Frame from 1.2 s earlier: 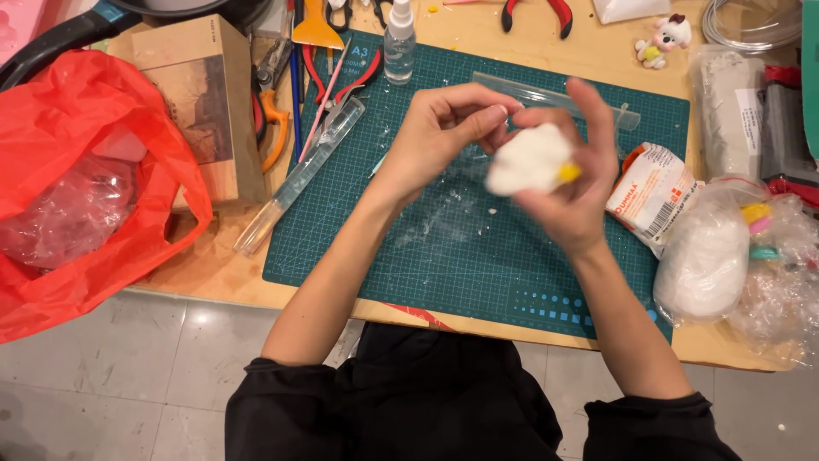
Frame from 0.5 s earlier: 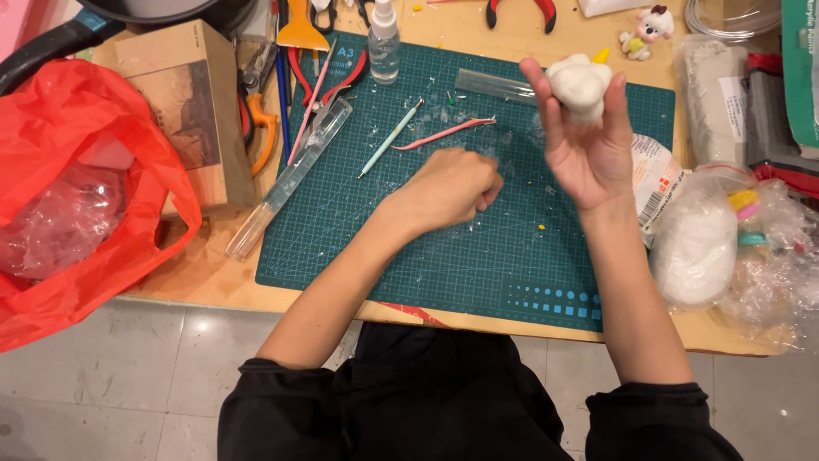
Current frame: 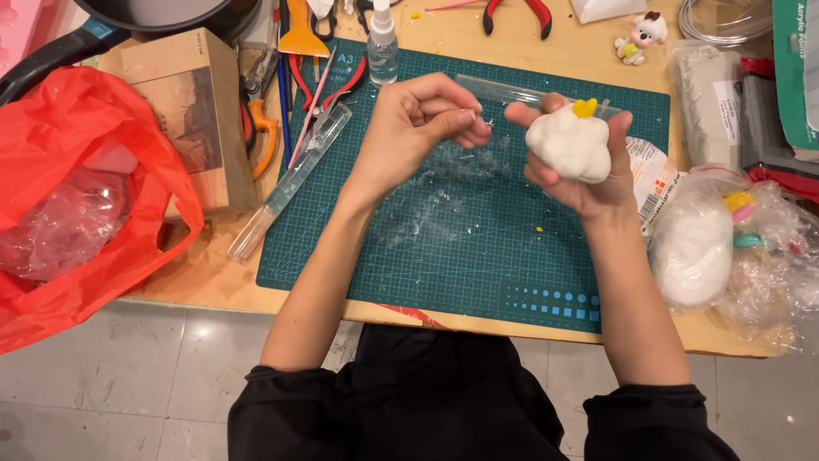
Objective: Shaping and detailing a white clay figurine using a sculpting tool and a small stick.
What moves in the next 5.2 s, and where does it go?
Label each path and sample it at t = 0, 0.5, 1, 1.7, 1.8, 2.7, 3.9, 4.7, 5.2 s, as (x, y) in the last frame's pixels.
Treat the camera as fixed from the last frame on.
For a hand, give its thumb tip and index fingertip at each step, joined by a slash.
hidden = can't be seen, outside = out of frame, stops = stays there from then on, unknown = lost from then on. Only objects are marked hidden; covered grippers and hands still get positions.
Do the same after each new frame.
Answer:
white clay figurine with yellow detail: (569, 142) (541, 137) (516, 145) (533, 131) (530, 123) (517, 135) stops
left hand: (469, 110)/(475, 108) (476, 105)/(477, 106) (479, 110)/(486, 104) (476, 104)/(473, 106) (471, 101)/(471, 105) (498, 118)/(491, 123) (512, 152)/(509, 141) (501, 170)/(517, 148) (502, 170)/(520, 138)
right hand: (633, 117)/(562, 123) (568, 91)/(526, 107) (559, 95)/(512, 113) (554, 100)/(510, 108) (556, 98)/(520, 100) (566, 98)/(508, 92) (529, 144)/(508, 96) (530, 137)/(507, 97) (529, 136)/(509, 97)

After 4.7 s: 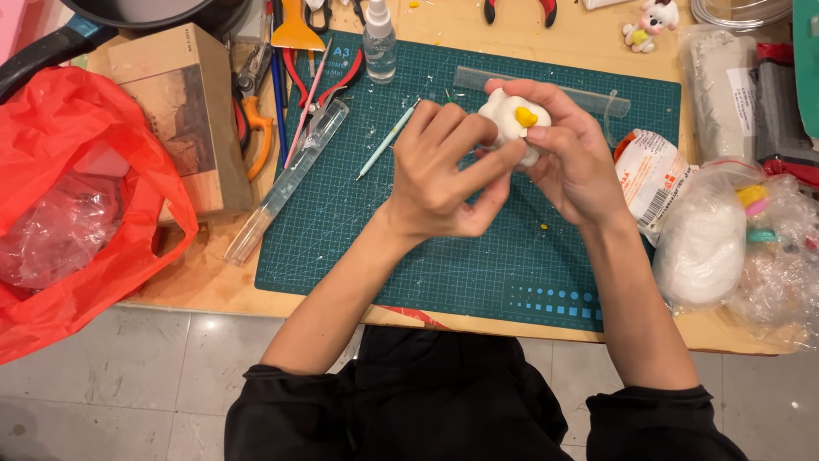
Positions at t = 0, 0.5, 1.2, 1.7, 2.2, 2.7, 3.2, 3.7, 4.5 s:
white clay figurine with yellow detail: (516, 125) (515, 123) (521, 112) (512, 124) (509, 138) (509, 137) (506, 136) (503, 136) (550, 112)
pink curved sculpting tool: (436, 139) (436, 139) (436, 139) (436, 139) hidden hidden hidden hidden (430, 30)
left hand: (501, 166)/(518, 143) (503, 166)/(521, 133) (446, 191)/(451, 188) (451, 258)/(453, 258) (486, 145)/(495, 134) (496, 141)/(492, 137) (492, 162)/(503, 141) (492, 162)/(499, 140) (437, 56)/(438, 45)
right hand: (533, 130)/(508, 87) (531, 129)/(510, 87) (543, 105)/(518, 70) (562, 90)/(502, 79) (535, 129)/(491, 87) (517, 128)/(490, 92) (514, 128)/(488, 95) (514, 131)/(484, 96) (579, 115)/(548, 63)

